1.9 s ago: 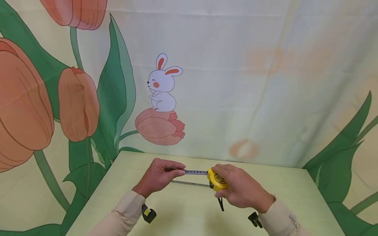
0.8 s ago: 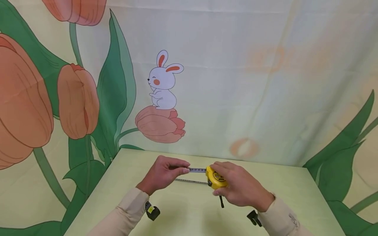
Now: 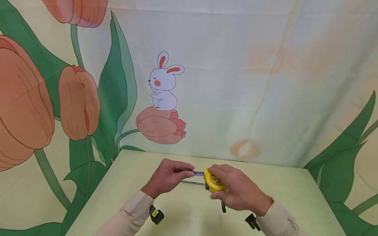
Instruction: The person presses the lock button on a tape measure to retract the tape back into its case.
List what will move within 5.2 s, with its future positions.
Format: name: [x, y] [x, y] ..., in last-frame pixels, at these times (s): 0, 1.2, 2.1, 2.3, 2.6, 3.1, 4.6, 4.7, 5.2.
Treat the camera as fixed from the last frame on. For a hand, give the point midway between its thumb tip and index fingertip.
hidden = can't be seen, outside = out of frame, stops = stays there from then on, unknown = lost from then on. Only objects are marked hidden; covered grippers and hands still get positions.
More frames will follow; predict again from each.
yellow tape measure: [214, 181] [209, 183] [194, 198] [188, 208] [180, 215] [175, 219] stops
yellow tape measure: hidden [256, 197] [256, 197] [256, 197] [256, 197] [256, 197] [251, 191] [251, 190] [255, 181]
left hand: [190, 166] [196, 167] [188, 186] [183, 194] [176, 203] [171, 206] [156, 170] [155, 168] [153, 162]
right hand: [202, 175] [197, 178] [189, 192] [184, 202] [178, 207] [174, 209] [239, 186] [239, 185] [241, 177]

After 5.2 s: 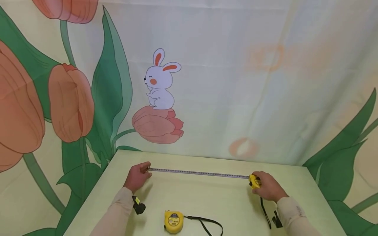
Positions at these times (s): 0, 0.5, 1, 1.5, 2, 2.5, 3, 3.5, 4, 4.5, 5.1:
yellow tape measure: [255, 182] [264, 174] [271, 169] [273, 167] [270, 166] [273, 165] [273, 163] [271, 163] stops
left hand: [151, 162] [151, 153] [148, 145] [146, 143] [146, 142] [144, 143] [143, 142] [145, 143] stops
right hand: [240, 175] [246, 168] [248, 163] [250, 164] [249, 167] [250, 159] [251, 156] stops

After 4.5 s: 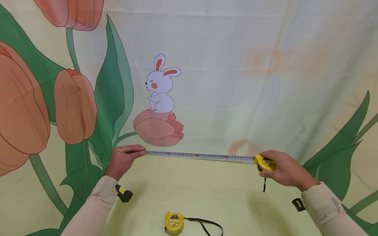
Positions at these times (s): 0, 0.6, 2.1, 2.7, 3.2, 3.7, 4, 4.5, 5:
yellow tape measure: [265, 164] [264, 163] [259, 161] [259, 160] [258, 160] [257, 159] stops
left hand: [146, 146] [147, 146] [149, 147] [150, 146] [151, 146] [153, 145] stops
right hand: [248, 159] [247, 158] [242, 156] [242, 156] [241, 156] [240, 155] stops

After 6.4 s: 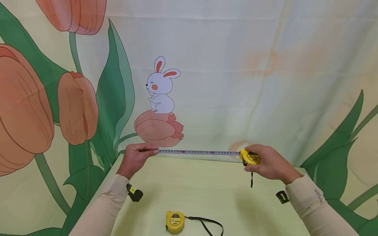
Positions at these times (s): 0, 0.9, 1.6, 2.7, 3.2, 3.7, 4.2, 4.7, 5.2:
yellow tape measure: [250, 157] [249, 157] [247, 157] [246, 157] [245, 158] stops

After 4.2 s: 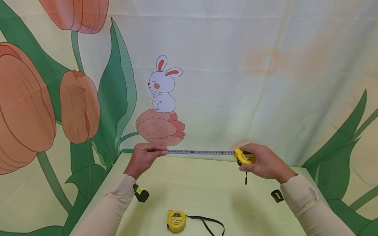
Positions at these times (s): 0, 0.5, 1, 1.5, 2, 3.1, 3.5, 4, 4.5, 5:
yellow tape measure: [245, 157] [244, 158] [244, 158] [243, 158] [241, 157] [240, 157] [239, 156] [238, 156] stops
right hand: [229, 155] [229, 155] [229, 155] [228, 155] [225, 155] [224, 154] [224, 154] stops

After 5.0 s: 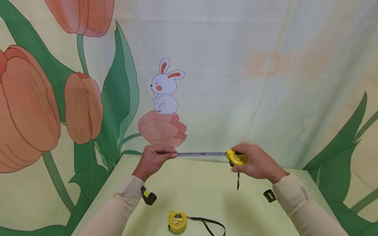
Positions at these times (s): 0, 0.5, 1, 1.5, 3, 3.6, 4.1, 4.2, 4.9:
yellow tape measure: [237, 158] [236, 159] [234, 159] [233, 158] [229, 158] [228, 159] stops
left hand: [174, 149] [176, 150] [177, 150] [178, 150] [180, 151] stops
right hand: [222, 155] [222, 156] [220, 156] [218, 156] [215, 156] [214, 156] stops

